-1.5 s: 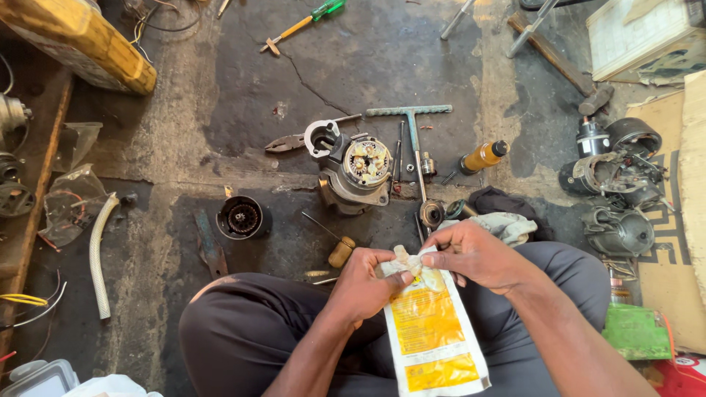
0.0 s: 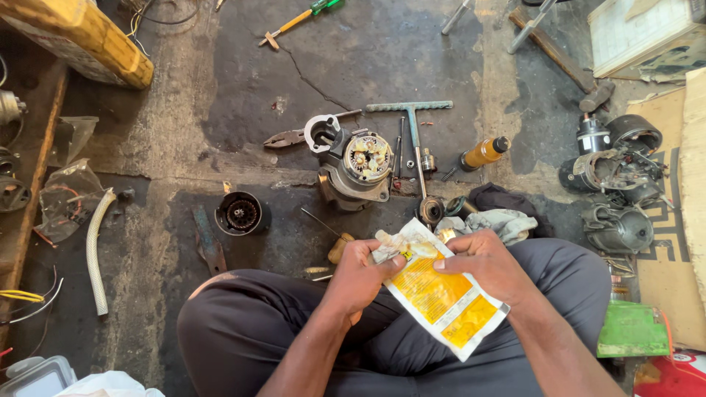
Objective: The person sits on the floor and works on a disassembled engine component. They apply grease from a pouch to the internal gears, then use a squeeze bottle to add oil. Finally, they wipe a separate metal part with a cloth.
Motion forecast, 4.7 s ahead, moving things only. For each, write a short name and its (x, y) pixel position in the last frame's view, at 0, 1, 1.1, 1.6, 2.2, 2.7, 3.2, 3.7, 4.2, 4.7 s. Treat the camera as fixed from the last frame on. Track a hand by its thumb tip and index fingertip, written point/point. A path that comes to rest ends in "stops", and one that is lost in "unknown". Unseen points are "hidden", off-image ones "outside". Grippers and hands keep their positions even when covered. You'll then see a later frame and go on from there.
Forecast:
yellow and white grease pouch: (443, 292) (434, 239) (435, 240) (434, 243) (421, 242) (406, 252) (398, 252) (397, 250) (393, 255) (373, 248)
left hand: (405, 258)/(409, 253) (387, 238)/(397, 232) (389, 236)/(397, 226) (393, 241)/(400, 238) (392, 242)/(400, 240) (372, 239)/(361, 226) (362, 239)/(366, 236) (358, 239)/(361, 240) (356, 239)/(357, 224) (337, 236)/(341, 223)
right hand: (438, 265)/(428, 263) (408, 288)/(434, 251) (401, 290)/(428, 260) (402, 289)/(423, 259) (418, 278)/(434, 249) (427, 227)/(444, 193) (391, 202)/(387, 158) (422, 183)/(427, 150) (405, 218)/(407, 189) (395, 216)/(379, 173)

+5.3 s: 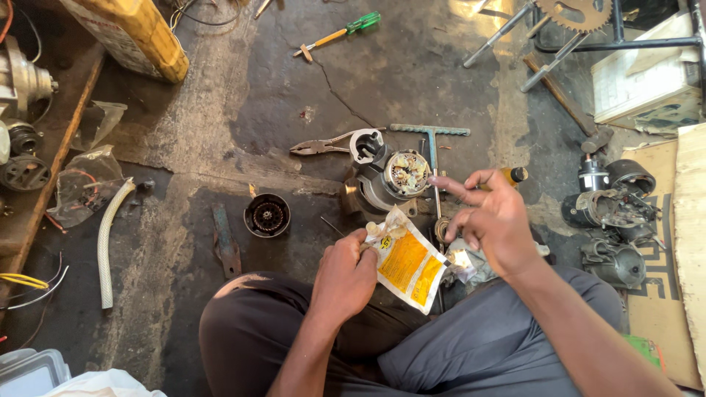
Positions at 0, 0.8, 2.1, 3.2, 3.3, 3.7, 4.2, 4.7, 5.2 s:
yellow and white grease pouch: (408, 262) (397, 253) (434, 276) (433, 261) (434, 261) (434, 251) stops
stained light grey cloth: (474, 262) (474, 262) (499, 247) (477, 250) (477, 250) (477, 250) (467, 251) (494, 258) (494, 258)
black rag: (525, 226) (525, 226) (554, 222) (560, 256) (566, 257) (583, 251) stops
left hand: (371, 246)/(372, 233) (359, 243)/(357, 225) (404, 252)/(411, 231) (413, 275)/(409, 229) (409, 273)/(403, 231) (392, 262)/(381, 227) (399, 259)/(390, 228) (397, 262)/(391, 232) (392, 259)/(385, 229)
right hand: (462, 217)/(471, 189) (499, 261)/(479, 228) (526, 243)/(512, 232) (515, 266)/(519, 255) (517, 264)/(521, 256) (527, 253)/(509, 234) (489, 278)/(464, 279) (454, 243)/(443, 240) (451, 243)/(444, 206)

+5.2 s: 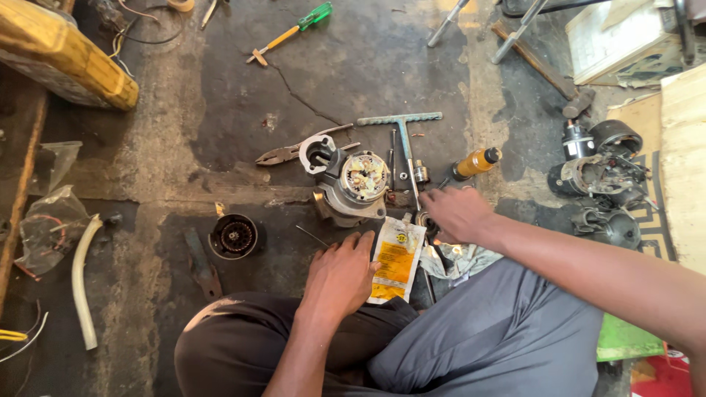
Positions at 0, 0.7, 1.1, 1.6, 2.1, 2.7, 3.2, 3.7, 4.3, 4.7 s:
stained light grey cloth: (461, 260) (461, 260) (461, 260) (496, 253) (493, 255) (454, 299) (429, 289) (429, 302) (432, 283) (432, 278)
round metal plate with centre hole: (427, 222) (472, 216) (496, 242) (567, 186) (574, 159) (520, 234) (449, 260) (390, 292) (400, 254) (403, 247)
left hand: (376, 267)/(367, 237) (376, 264)/(365, 233) (370, 259)/(355, 225) (429, 279)/(427, 262) (439, 238)/(439, 243) (371, 254)/(379, 246) (416, 267)/(409, 238) (391, 266)/(409, 257) (378, 258)/(378, 245) (377, 256)/(378, 243)
right hand: (440, 238)/(428, 201) (501, 233)/(447, 193) (543, 258)/(466, 217) (609, 215)/(552, 156) (611, 189)/(565, 127) (552, 270)/(501, 199) (458, 296)/(442, 230) (468, 264)/(446, 215) (455, 251)/(447, 250) (466, 263)/(452, 259)

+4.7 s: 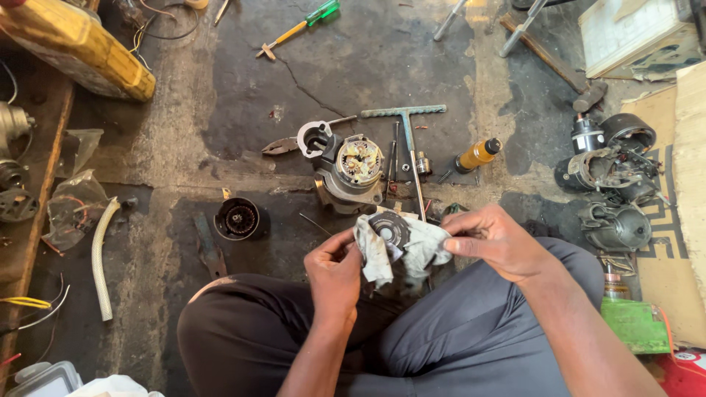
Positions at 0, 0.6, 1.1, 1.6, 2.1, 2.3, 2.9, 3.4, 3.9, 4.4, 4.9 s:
stained light grey cloth: (399, 254) (361, 249) (355, 248) (350, 250) (356, 250) (377, 256) (397, 253) (389, 256) (397, 255) (384, 261) (380, 265)
round metal plate with centre hole: (388, 232) (381, 230) (384, 231) (380, 233) (381, 233) (376, 233) (387, 241) (364, 225) (396, 237) (407, 242) (405, 243)
left hand: (363, 240)/(364, 227) (359, 240)/(362, 229) (363, 246)/(367, 234) (357, 247)/(358, 233) (360, 247)/(366, 235) (354, 242)/(361, 230) (363, 244)/(369, 240) (340, 234)/(347, 227) (373, 247)/(376, 238) (385, 259)/(388, 243) (388, 259)/(386, 242)
right hand: (447, 248)/(435, 243) (422, 254)/(402, 248) (419, 254)/(397, 239) (430, 261)/(396, 243) (425, 261)/(397, 237) (439, 258)/(423, 226) (490, 216)/(479, 227) (473, 218)/(456, 214) (450, 254)/(448, 204) (430, 241)/(433, 230) (420, 244)/(426, 255)

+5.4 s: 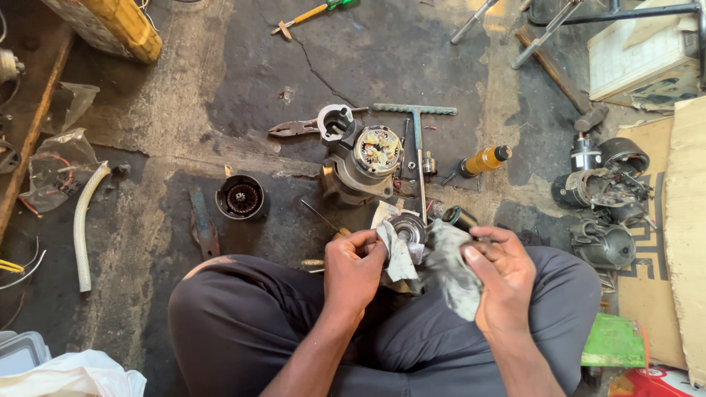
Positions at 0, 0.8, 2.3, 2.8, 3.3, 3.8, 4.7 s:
stained light grey cloth: (436, 262) (415, 243) (413, 251) (408, 258) (413, 256) (414, 261) (417, 272)
round metal plate with centre hole: (406, 233) (381, 216) (391, 213) hidden hidden hidden (415, 236)
left hand: (386, 240)/(392, 235) (365, 229)/(370, 223) (370, 224)/(373, 221) (397, 244)/(403, 237) (394, 253)/(400, 237) (396, 257)/(403, 243) (393, 248)/(398, 238)
right hand: (468, 255)/(474, 228) (466, 257)/(454, 236) (467, 263)/(466, 248) (425, 251)/(435, 221) (424, 275)/(443, 231) (433, 274)/(448, 235) (464, 274)/(475, 250)

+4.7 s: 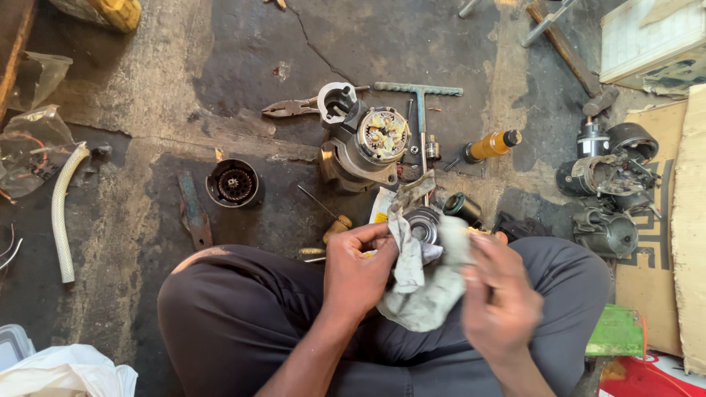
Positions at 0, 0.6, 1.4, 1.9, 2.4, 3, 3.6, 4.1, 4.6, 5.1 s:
stained light grey cloth: (422, 265) (419, 238) (419, 236) (417, 239) (418, 237) (425, 240) (419, 239) (419, 245) (419, 249) (411, 240)
round metal plate with centre hole: (421, 227) (428, 228) (425, 229) (422, 229) hidden hidden hidden (431, 254) (440, 250) (439, 271)
left hand: (398, 240)/(403, 229) (404, 254)/(404, 231) (409, 256)/(409, 233) (397, 250)/(394, 227) (408, 256)/(411, 232) (408, 257)/(414, 236) (407, 252)/(420, 240) (407, 252)/(415, 244) (402, 251)/(415, 244) (405, 257)/(415, 251)
right hand: (472, 268)/(485, 243) (433, 270)/(456, 254) (428, 272)/(446, 251) (431, 279)/(452, 260) (430, 284)/(445, 256) (430, 283)/(443, 255) (425, 293)/(440, 238) (438, 294)/(449, 242) (455, 304)/(459, 269) (498, 253)/(497, 230)

